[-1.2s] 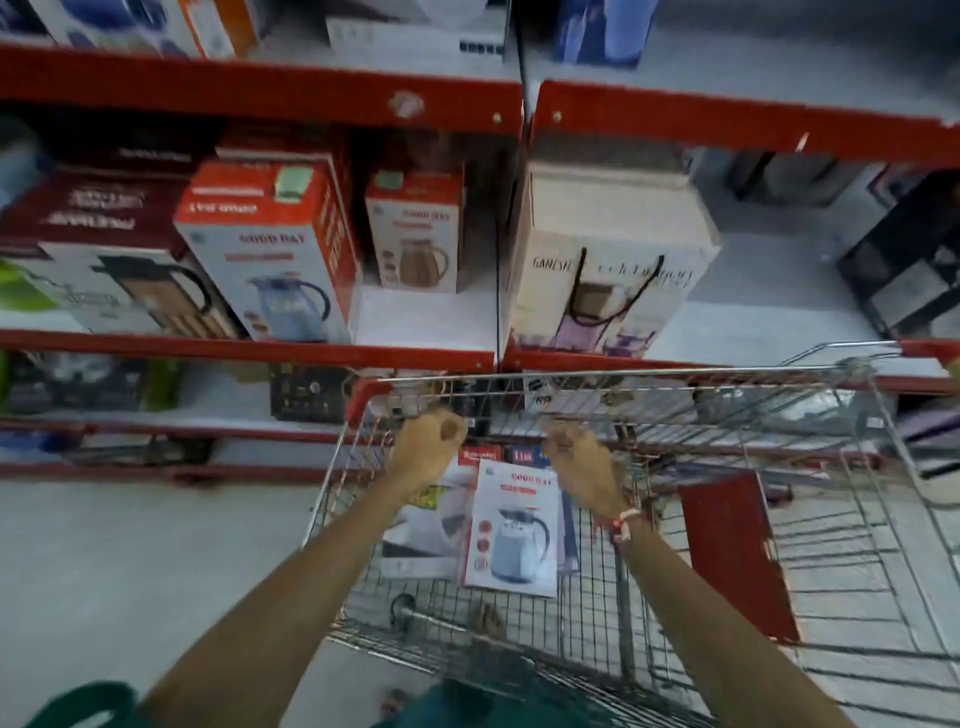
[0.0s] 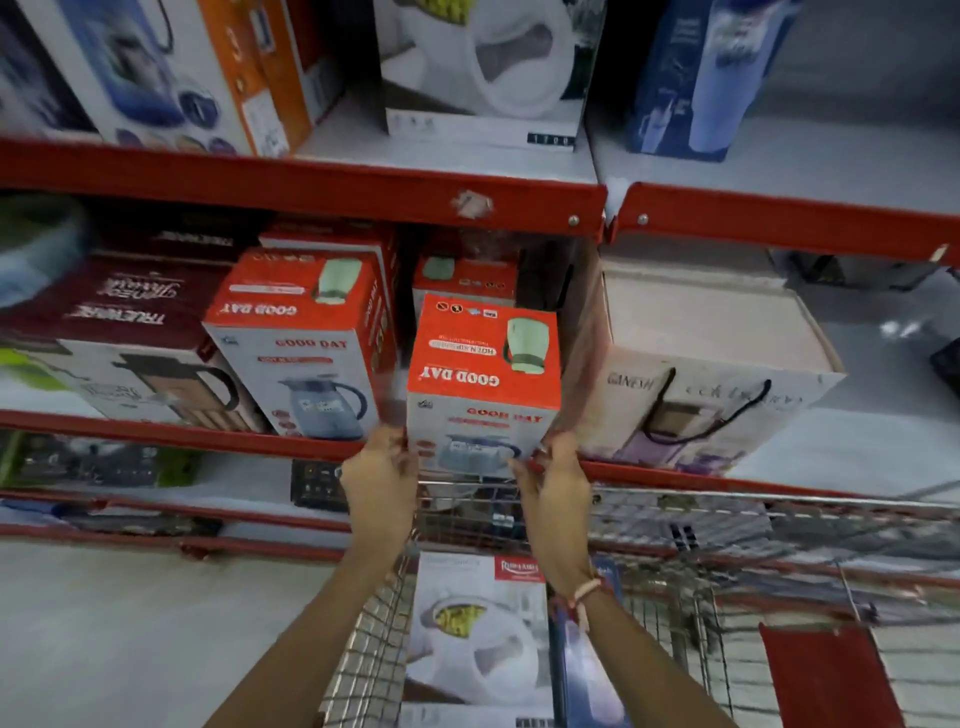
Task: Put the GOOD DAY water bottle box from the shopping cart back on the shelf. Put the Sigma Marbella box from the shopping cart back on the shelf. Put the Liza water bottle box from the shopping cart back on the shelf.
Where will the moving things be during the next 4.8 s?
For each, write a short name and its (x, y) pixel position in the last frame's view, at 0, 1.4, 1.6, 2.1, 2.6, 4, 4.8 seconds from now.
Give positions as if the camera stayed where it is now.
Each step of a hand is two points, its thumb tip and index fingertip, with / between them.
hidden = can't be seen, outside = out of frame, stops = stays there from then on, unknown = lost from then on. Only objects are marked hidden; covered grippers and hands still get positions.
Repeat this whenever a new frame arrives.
orange and white GOOD DAY flask box: (480, 393) (446, 362) stops
Sigma Marbella casserole box: (478, 641) (481, 636) (481, 637) (489, 638) (530, 452) outside outside
left hand: (413, 446)/(404, 448) (425, 674)/(408, 636) (427, 672)/(414, 639) (394, 700)/(397, 640) (391, 534)/(353, 455) (440, 197)/(437, 168) (585, 658)/(564, 637)
right hand: (513, 457)/(536, 443) (514, 637)/(550, 618) (518, 636)/(547, 630) (597, 669)/(598, 589) (654, 519)/(704, 423) (634, 206)/(636, 185) (615, 659)/(616, 653)

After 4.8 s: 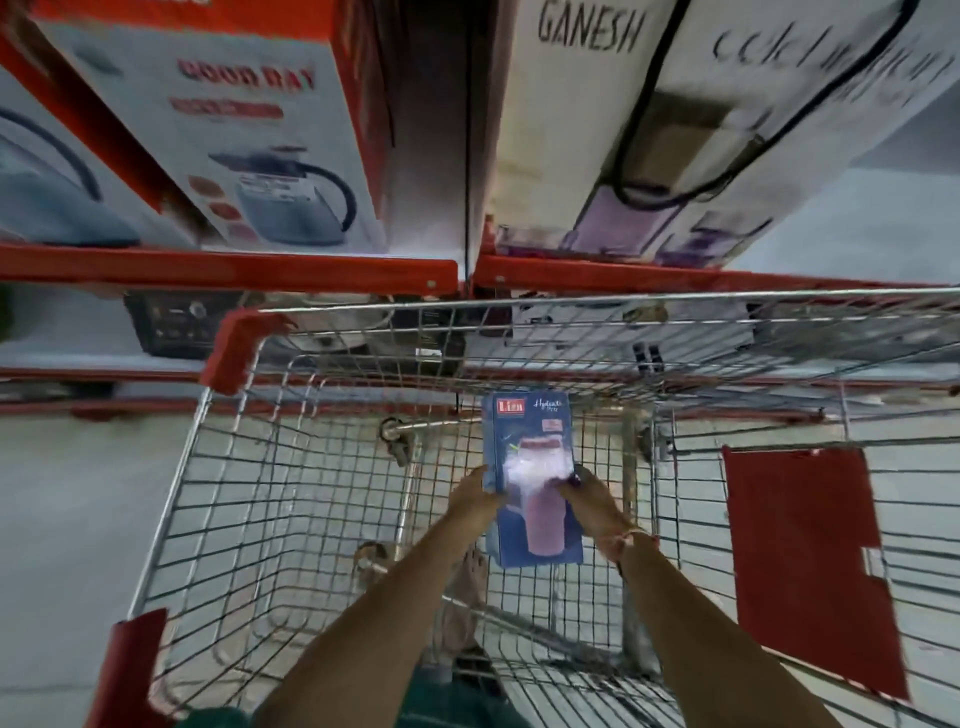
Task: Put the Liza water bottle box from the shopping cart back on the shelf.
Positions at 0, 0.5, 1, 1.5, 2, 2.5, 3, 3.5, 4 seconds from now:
blue Liza box with pink tumbler picture: (533, 479) (523, 506) hidden hidden hidden hidden hidden hidden hidden
left hand: (521, 497)/(500, 475) (472, 589)/(458, 481) unknown
right hand: (557, 492)/(559, 484) (588, 537)/(593, 460) unknown

